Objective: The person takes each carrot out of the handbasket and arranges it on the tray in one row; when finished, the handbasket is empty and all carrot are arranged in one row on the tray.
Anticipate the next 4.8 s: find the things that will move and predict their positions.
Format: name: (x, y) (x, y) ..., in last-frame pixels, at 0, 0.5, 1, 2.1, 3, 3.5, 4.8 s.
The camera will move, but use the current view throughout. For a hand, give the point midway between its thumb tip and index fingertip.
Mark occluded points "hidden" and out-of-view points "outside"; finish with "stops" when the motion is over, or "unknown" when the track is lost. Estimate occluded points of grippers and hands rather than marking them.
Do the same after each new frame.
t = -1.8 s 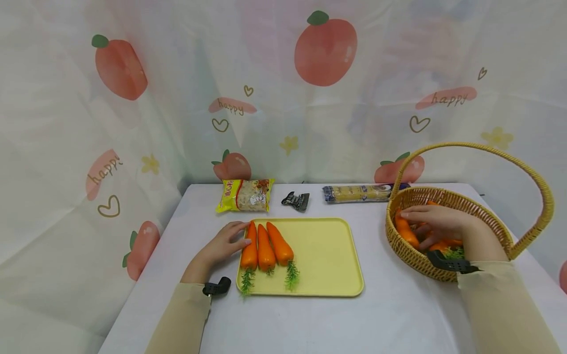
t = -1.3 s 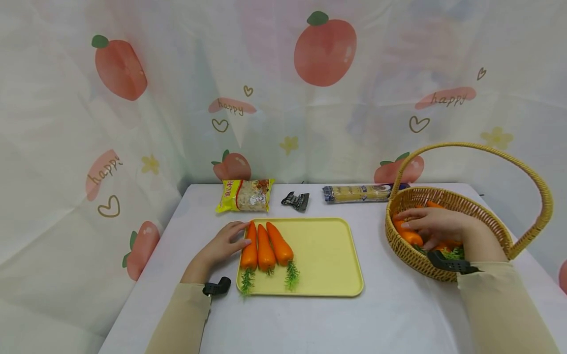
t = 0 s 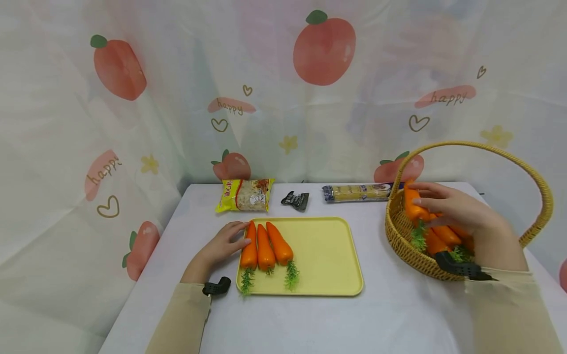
orange carrot with green leaves: (413, 204) (403, 204) (375, 210) (304, 233) (293, 242) stops
right hand: (420, 194) (409, 197) (379, 203) (310, 224) (300, 236) (300, 238) (385, 205)

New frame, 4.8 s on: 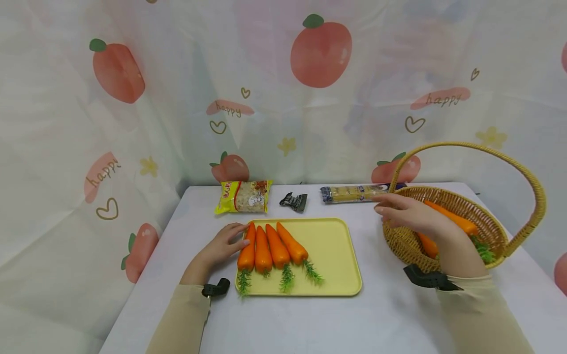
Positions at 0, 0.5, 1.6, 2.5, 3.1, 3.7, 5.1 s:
orange carrot with green leaves: (427, 243) (427, 243) (409, 234) (407, 234) (413, 230) (414, 220) (357, 217)
right hand: (382, 205) (431, 212) (413, 229) (412, 240) (418, 232) (420, 216) (364, 218)

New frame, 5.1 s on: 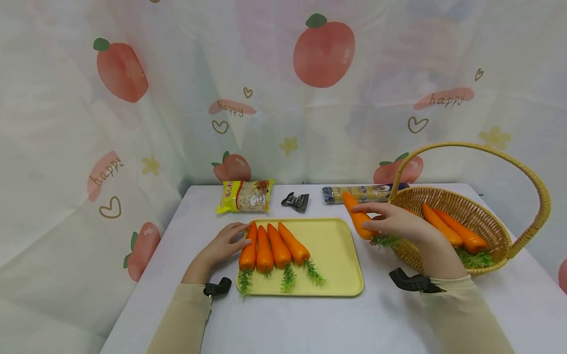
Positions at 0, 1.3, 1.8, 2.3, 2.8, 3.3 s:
orange carrot with green leaves: (359, 217) (307, 238) stops
right hand: (366, 218) (317, 233) (316, 235) (315, 236) (319, 233) (321, 236)

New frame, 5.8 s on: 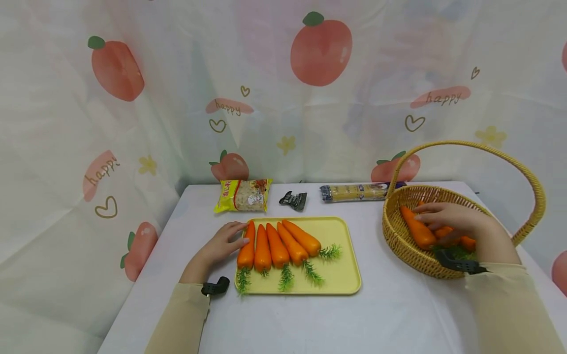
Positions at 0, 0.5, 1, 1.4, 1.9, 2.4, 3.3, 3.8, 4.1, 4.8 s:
orange carrot with green leaves: (418, 228) (414, 229) (411, 229) (412, 228) (415, 223) (424, 209) (414, 199) (387, 212) (363, 213) (325, 225)

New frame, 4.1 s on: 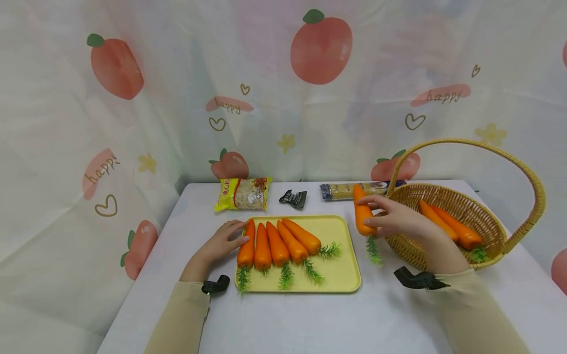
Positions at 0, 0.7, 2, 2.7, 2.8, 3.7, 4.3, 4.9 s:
orange carrot with green leaves: (363, 211) (325, 223) (315, 232) stops
orange carrot with green leaves: (439, 222) (439, 222) (439, 222) (439, 222) (439, 222) (436, 225) (431, 224) (426, 224)
right hand: (370, 213) (334, 220) (328, 227) (405, 199) (418, 200) (438, 211) (431, 215) (427, 217)

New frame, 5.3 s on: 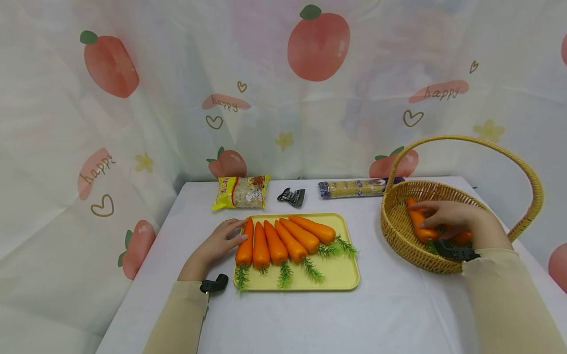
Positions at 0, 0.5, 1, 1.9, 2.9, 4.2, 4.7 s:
orange carrot with green leaves: (421, 221) (419, 221) (420, 219) (424, 204) (415, 198) (353, 206) (336, 210)
right hand: (422, 216) (423, 214) (425, 212) (432, 197) (424, 187) (357, 200) (343, 208)

